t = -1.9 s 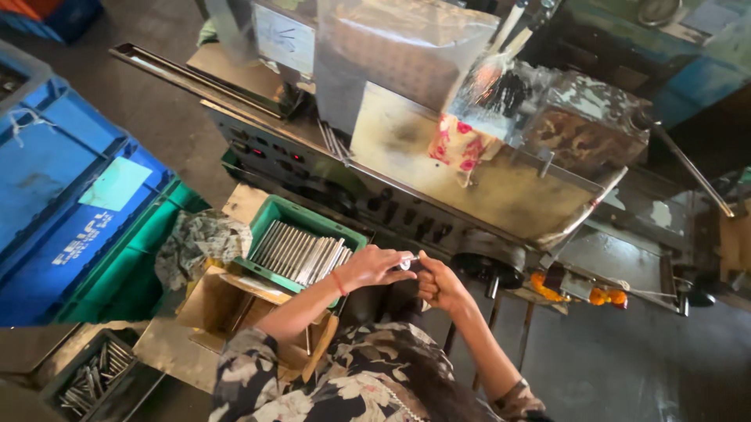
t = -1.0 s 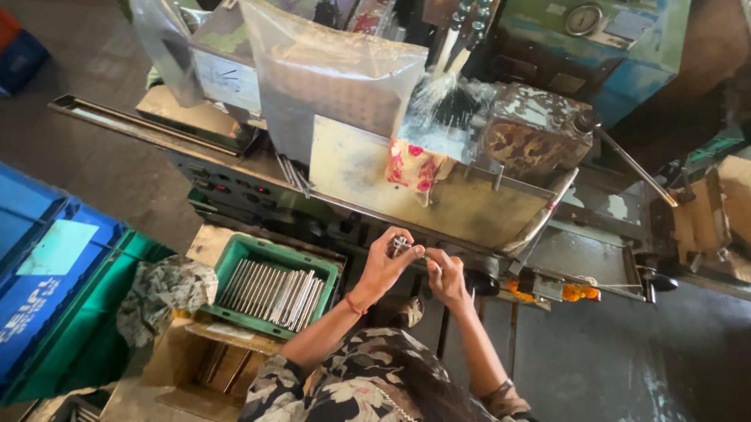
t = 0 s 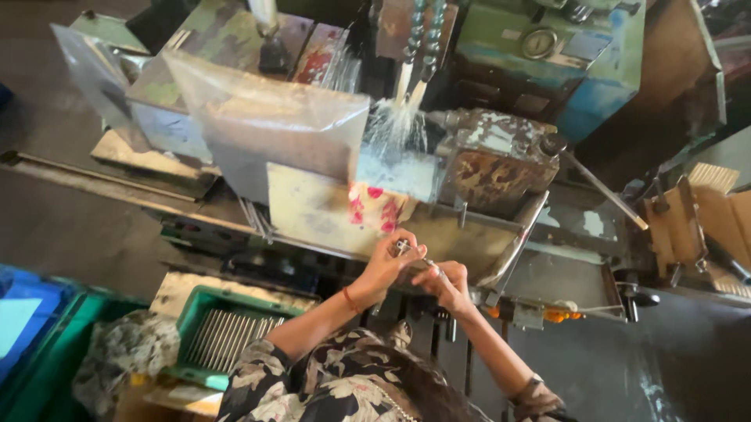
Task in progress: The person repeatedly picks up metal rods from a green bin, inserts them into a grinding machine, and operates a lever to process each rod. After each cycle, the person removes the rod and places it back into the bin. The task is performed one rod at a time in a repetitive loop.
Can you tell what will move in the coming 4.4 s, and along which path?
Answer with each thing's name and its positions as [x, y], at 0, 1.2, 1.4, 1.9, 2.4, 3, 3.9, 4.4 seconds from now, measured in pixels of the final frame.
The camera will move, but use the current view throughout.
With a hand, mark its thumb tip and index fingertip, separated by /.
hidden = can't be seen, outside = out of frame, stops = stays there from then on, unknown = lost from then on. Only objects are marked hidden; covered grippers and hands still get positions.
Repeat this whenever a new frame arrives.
steel rod: [387, 281] [389, 133] [393, 137] [395, 131] [390, 127] [393, 124] [397, 112] [397, 112]
steel rod: hidden [399, 146] [403, 148] [392, 132] [386, 128] [387, 127] [397, 138] [298, 249]
ring-shaped steel drive clamp: [401, 246] [375, 121] [381, 121] [375, 121] [373, 120] [374, 119] [375, 108] [375, 108]
ring-shaped steel drive clamp: hidden hidden hidden [372, 123] [365, 125] [366, 126] [386, 114] [298, 244]
long steel lever: [607, 191] [592, 197] [593, 190] stops
small steel T-handle key: [433, 266] hidden hidden hidden hidden hidden [517, 344] hidden
left hand: [422, 250]/[414, 250] [393, 119]/[387, 118] [404, 116]/[396, 115] [398, 114]/[382, 113] [389, 113]/[373, 112] [390, 112]/[371, 110] [405, 118]/[401, 128] [315, 235]/[312, 249]
right hand: [435, 268]/[419, 283] [629, 220]/[626, 237] [639, 214]/[635, 226] [647, 213]/[636, 228] [640, 217]/[635, 232] [632, 221]/[628, 238] [532, 321]/[523, 323] [527, 252]/[529, 254]

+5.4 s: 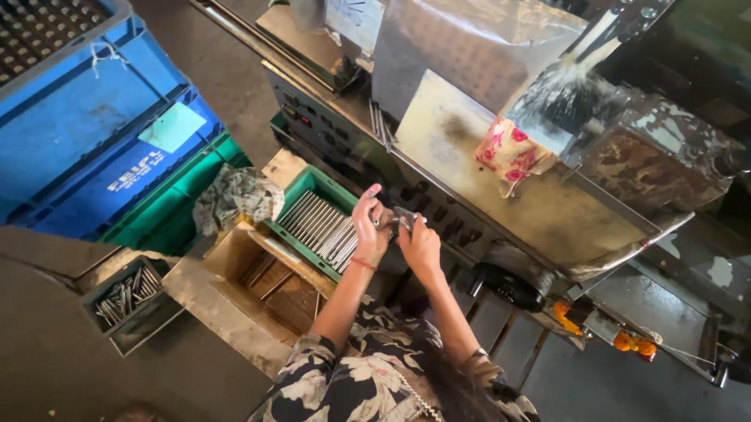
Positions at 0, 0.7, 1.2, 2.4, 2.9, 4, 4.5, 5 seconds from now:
steel rod: [386, 219] [390, 225] [360, 203] [372, 213] [349, 216] [351, 238] hidden hidden
ring-shaped steel drive clamp: [374, 217] [368, 220] [330, 199] [372, 210] [349, 214] [446, 216] [463, 267] [456, 269]
small flat metal gauge: [405, 217] [413, 224] [515, 208] [599, 188] stops
small steel T-handle key: hidden [424, 226] [529, 217] [406, 218] [386, 216] [471, 242] [485, 290] [479, 289]
left hand: [372, 200]/[377, 189] [367, 204]/[368, 198] [334, 187]/[337, 196] [394, 203]/[378, 220] [368, 195]/[359, 216] [358, 239]/[358, 220] [316, 303]/[313, 302] [326, 298]/[318, 302]
right hand: [402, 222]/[409, 222] [413, 220]/[418, 227] [520, 215]/[518, 215] [415, 211]/[405, 223] [380, 210]/[377, 207] [466, 236]/[466, 232] [479, 285]/[480, 279] [471, 286]/[474, 281]

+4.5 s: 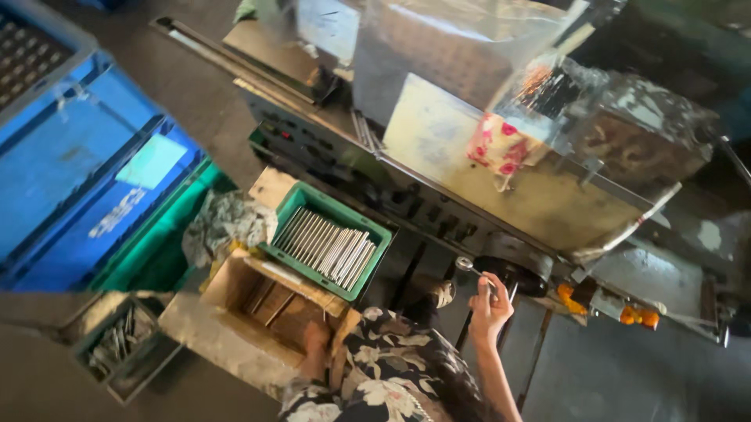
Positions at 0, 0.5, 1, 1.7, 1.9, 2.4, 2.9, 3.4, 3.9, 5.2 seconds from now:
steel rod: hidden hidden [382, 264] [454, 258] [430, 253] [442, 260] [471, 237] [474, 245] [514, 209] [535, 94]
ring-shaped steel drive clamp: [465, 264] [458, 267] [439, 236] [452, 252] [448, 224] [458, 234] [471, 233] [491, 217] [528, 188] hidden
long steel lever: [739, 168] [739, 168] [739, 168] [739, 168] [739, 168] [739, 168] [739, 168] [739, 168] [739, 168] [750, 195]
small steel T-handle key: [489, 285] [483, 285] [467, 255] [467, 253] [476, 250] [484, 259] [494, 257] [512, 250] [540, 223] hidden
left hand: [320, 319]/[317, 318] [330, 313]/[322, 318] [389, 235]/[398, 229] [463, 268]/[461, 250] [467, 234]/[459, 232] [478, 244]/[469, 242] [492, 245]/[483, 237] [507, 225]/[500, 223] [550, 193]/[542, 195] [537, 63]/[528, 65]
right hand: [484, 280]/[483, 274] [476, 282]/[477, 276] [461, 251]/[459, 244] [479, 251]/[469, 266] [474, 249]/[472, 252] [477, 256]/[483, 246] [489, 260]/[487, 247] [505, 258]/[495, 266] [535, 226]/[528, 243] outside

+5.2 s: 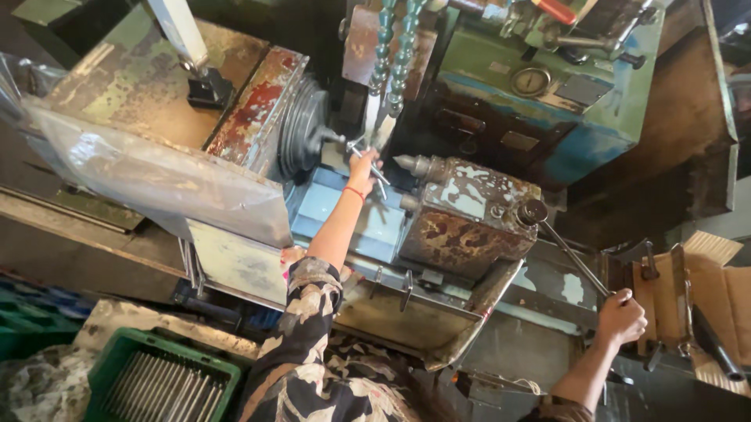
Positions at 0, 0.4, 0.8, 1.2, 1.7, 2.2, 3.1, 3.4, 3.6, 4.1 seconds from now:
steel rod: [368, 165] [363, 158] [361, 154] [353, 153] [329, 233] [251, 324] [222, 366] [232, 360] [229, 360] [245, 355]
steel rod: [375, 177] [366, 154] [368, 150] [371, 147] [371, 147] [371, 147] hidden hidden hidden hidden
ring-shaped steel drive clamp: [353, 147] [340, 147] [338, 146] [332, 139] [331, 213] [255, 318] [208, 365] [208, 362] [200, 367] [211, 355]
small flat metal gauge: [407, 288] [407, 288] [407, 288] [407, 288] [407, 288] [408, 279] [217, 384] [207, 403] [216, 403] [233, 407]
small steel T-handle key: hidden hidden hidden hidden [481, 406] hidden hidden [269, 366] [271, 363] [287, 376]
left hand: [378, 139]/[373, 140] [369, 141]/[350, 136] [367, 136]/[348, 131] [357, 124]/[348, 130] [347, 215]/[341, 228] [270, 318]/[252, 324] [198, 345]/[209, 341] [198, 336]/[197, 336] [183, 344]/[189, 337] [202, 330]/[204, 351]
right hand: [632, 284]/[623, 296] [635, 285]/[624, 296] [617, 296]/[612, 309] [600, 358]/[584, 369] [496, 385]/[489, 389] [416, 253]/[433, 259] [253, 347]/[267, 351] [255, 360]/[265, 365] [257, 361]/[269, 362] [271, 369]/[281, 367]

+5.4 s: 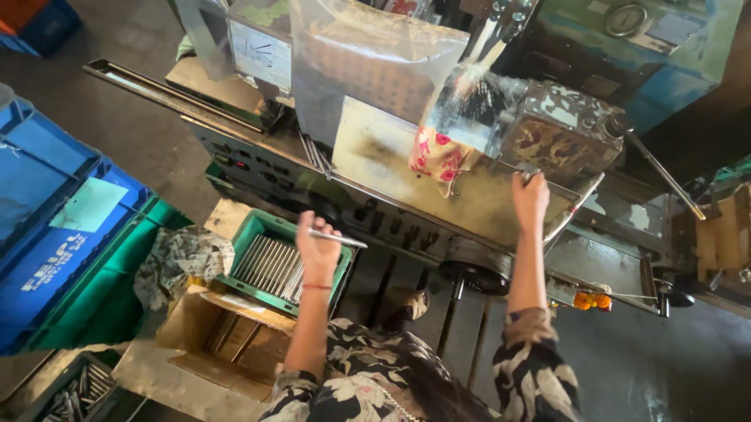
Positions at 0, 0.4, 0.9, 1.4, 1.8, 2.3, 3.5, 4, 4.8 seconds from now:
steel rod: [337, 238] [342, 231] [338, 243] [320, 252] [324, 263] [298, 271] hidden hidden hidden
steel rod: hidden hidden hidden hidden hidden hidden [265, 326] [376, 245] [393, 228]
ring-shaped steel drive clamp: [311, 231] [343, 223] [337, 239] [319, 250] [343, 213] [416, 253] [391, 269] [382, 237] [396, 224]
small steel T-handle key: hidden hidden [372, 236] [350, 241] [376, 220] [445, 268] [419, 281] [414, 247] [429, 243]
left hand: [304, 215]/[308, 223] [354, 221]/[353, 229] [354, 229]/[351, 246] [331, 228]/[329, 247] [341, 249]/[337, 261] [294, 260]/[299, 255] [276, 325]/[271, 325] [381, 252]/[381, 228] [420, 229]/[410, 227]
right hand: [515, 167]/[527, 175] [462, 200]/[459, 196] [378, 231]/[372, 245] [346, 235]/[342, 236] [372, 217]/[369, 216] [439, 262]/[439, 260] [412, 277]/[411, 272] [409, 245]/[404, 241] [428, 242]/[425, 247]

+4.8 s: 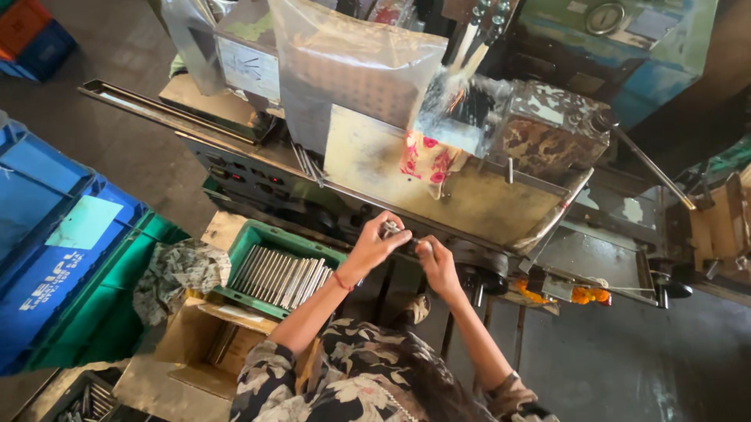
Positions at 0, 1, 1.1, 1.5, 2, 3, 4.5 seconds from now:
steel rod: [386, 232] [404, 263] [429, 234] [411, 261] [400, 261] [398, 259] [484, 181]
ring-shaped steel drive clamp: [390, 227] [424, 231] [435, 229] [426, 228] [419, 230] [422, 228] [505, 152]
small steel T-handle key: [424, 245] [447, 259] [458, 247] [458, 263] [439, 261] [443, 255] [535, 187]
left hand: [413, 232]/[403, 231] [443, 240]/[438, 238] [455, 231]/[445, 225] [440, 234]/[437, 234] [432, 235]/[430, 239] [437, 236]/[432, 236] [520, 149]/[512, 158]
right hand: [423, 244]/[420, 249] [443, 261]/[432, 273] [438, 258]/[425, 271] [444, 272]/[457, 289] [429, 277]/[447, 288] [437, 263]/[444, 278] [523, 187]/[530, 201]

